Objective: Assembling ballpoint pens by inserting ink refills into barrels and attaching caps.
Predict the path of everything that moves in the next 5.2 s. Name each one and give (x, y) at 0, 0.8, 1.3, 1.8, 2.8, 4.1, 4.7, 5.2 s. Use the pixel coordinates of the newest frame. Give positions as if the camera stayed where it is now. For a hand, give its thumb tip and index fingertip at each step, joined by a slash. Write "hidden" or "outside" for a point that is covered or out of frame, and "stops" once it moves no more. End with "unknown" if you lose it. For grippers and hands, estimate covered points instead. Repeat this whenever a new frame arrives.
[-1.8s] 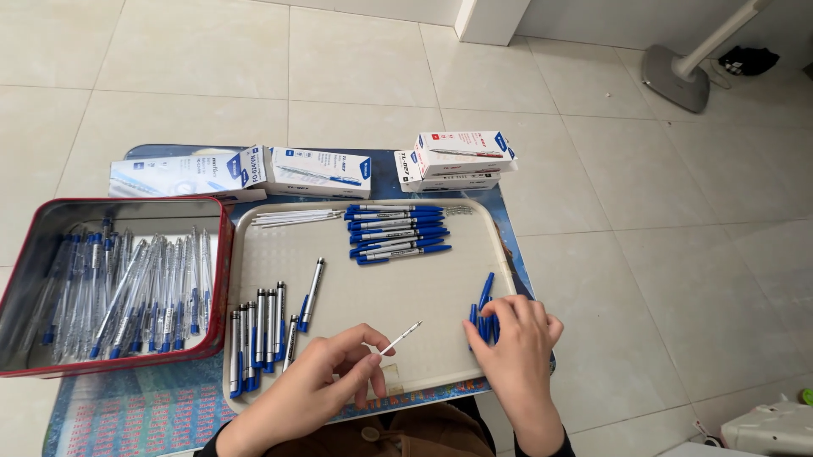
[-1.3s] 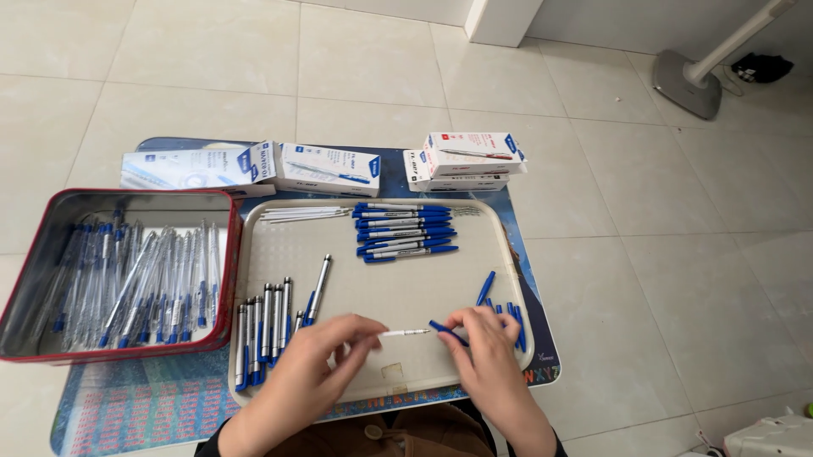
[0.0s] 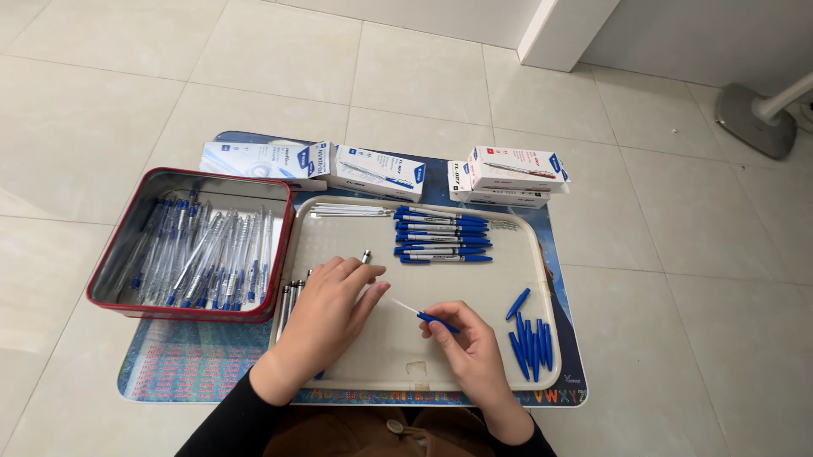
white ink refill: (417, 312) (432, 304) (427, 306) hidden hidden hidden hidden hidden
blue pen grip cap: (438, 321) (457, 313) (455, 314) (438, 329) (436, 329) (432, 336) (363, 357) (366, 355)
silver pen barrel with blue clip: (357, 282) (344, 278) (354, 286) (374, 316) (372, 323) (371, 326) (308, 303) (297, 319)
left hand: (384, 287)/(383, 276) (344, 276)/(355, 277) (339, 282)/(365, 285) (384, 322)/(391, 313) (384, 332)/(393, 321) (385, 334)/(392, 324) (238, 279)/(331, 278) (253, 286)/(332, 242)
right hand: (432, 322)/(424, 316) (450, 316)/(446, 302) (444, 318)/(440, 304) (423, 336)/(422, 321) (424, 332)/(420, 333) (416, 338)/(413, 337) (412, 364)/(404, 341) (414, 351)/(409, 343)

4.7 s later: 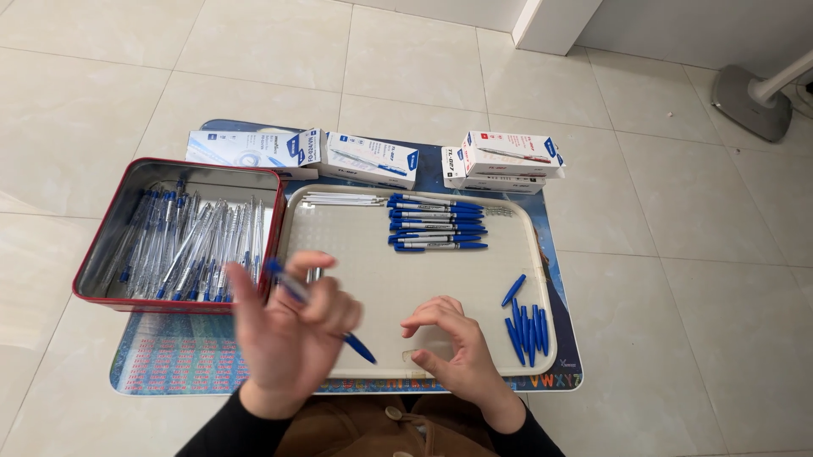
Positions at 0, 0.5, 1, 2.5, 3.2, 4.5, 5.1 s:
blue pen grip cap: (360, 348) (363, 346) (359, 343) (445, 248) (462, 250) (472, 254) (472, 254)
silver pen barrel with blue clip: (302, 294) (291, 311) (284, 311) (388, 244) (419, 254) (426, 259) (426, 259)
white ink refill: hidden hidden hidden hidden hidden (376, 197) (400, 267)
left hand: (230, 271)/(325, 269) (246, 277)/(326, 231) (233, 281)/(320, 236) (231, 300)/(281, 216) (345, 235)/(344, 221) (339, 205)/(347, 196) (378, 276)/(387, 275)
right hand: (410, 354)/(401, 331) (412, 341)/(406, 333) (414, 338)/(407, 332) (449, 254)/(438, 239) (468, 241)/(473, 230) (519, 225)/(516, 220) (521, 227)/(523, 224)

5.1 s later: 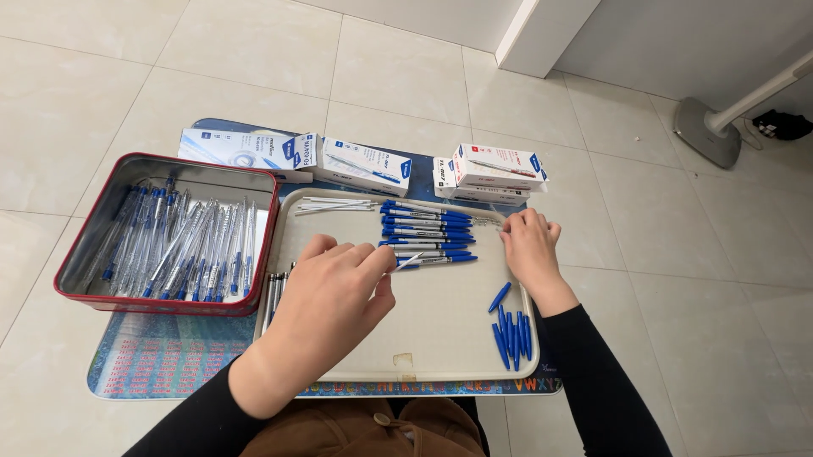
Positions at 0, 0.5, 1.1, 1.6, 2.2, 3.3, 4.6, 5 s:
white ink refill: (396, 268) (416, 313) (442, 330) (442, 338) (442, 334) (406, 302) (422, 310) (405, 318)
blue pen grip cap: (499, 297) (499, 297) (499, 297) (499, 297) (499, 297) (444, 316) (451, 266) (451, 266)
silver pen barrel with blue clip: (315, 329) (315, 329) (315, 329) (315, 329) (315, 329) hidden hidden (340, 336)
left hand: (374, 276)/(384, 275) (401, 324)/(398, 324) (436, 347)/(430, 351) (430, 354)/(428, 360) (440, 345)/(435, 352) (386, 293)/(385, 299) (342, 318)/(313, 325) (344, 338)/(329, 350)
right hand: (505, 234)/(507, 231) (499, 241)/(494, 242) (476, 299)/(467, 299) (466, 308)/(457, 318) (454, 330)/(440, 321) (436, 323)/(433, 319) (431, 323)/(423, 317) (418, 325)/(412, 316)

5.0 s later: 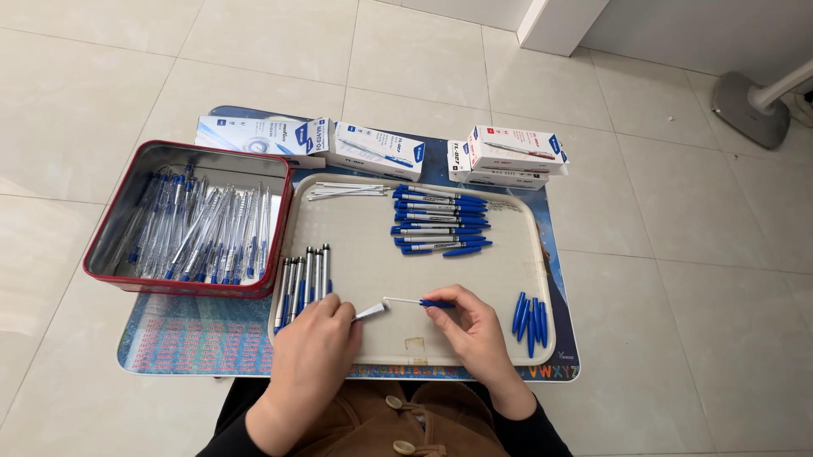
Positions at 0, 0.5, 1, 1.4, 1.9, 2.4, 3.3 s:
blue pen grip cap: (438, 303) (438, 302) (438, 303) (432, 312) (440, 313) (438, 313) (440, 331)
silver pen barrel with blue clip: (352, 319) (334, 304) (334, 302) (363, 307) (377, 310) (377, 310) (388, 314)
left hand: (355, 321)/(341, 332) (332, 311)/(335, 308) (337, 306)/(340, 304) (367, 313)/(369, 306) (391, 318)/(394, 308) (387, 317)/(390, 307) (392, 319)/(395, 312)
right hand: (428, 309)/(422, 300) (429, 307)/(421, 298) (429, 307)/(420, 300) (419, 318)/(413, 305) (438, 313)/(420, 307) (436, 310)/(418, 307) (429, 319)/(422, 345)

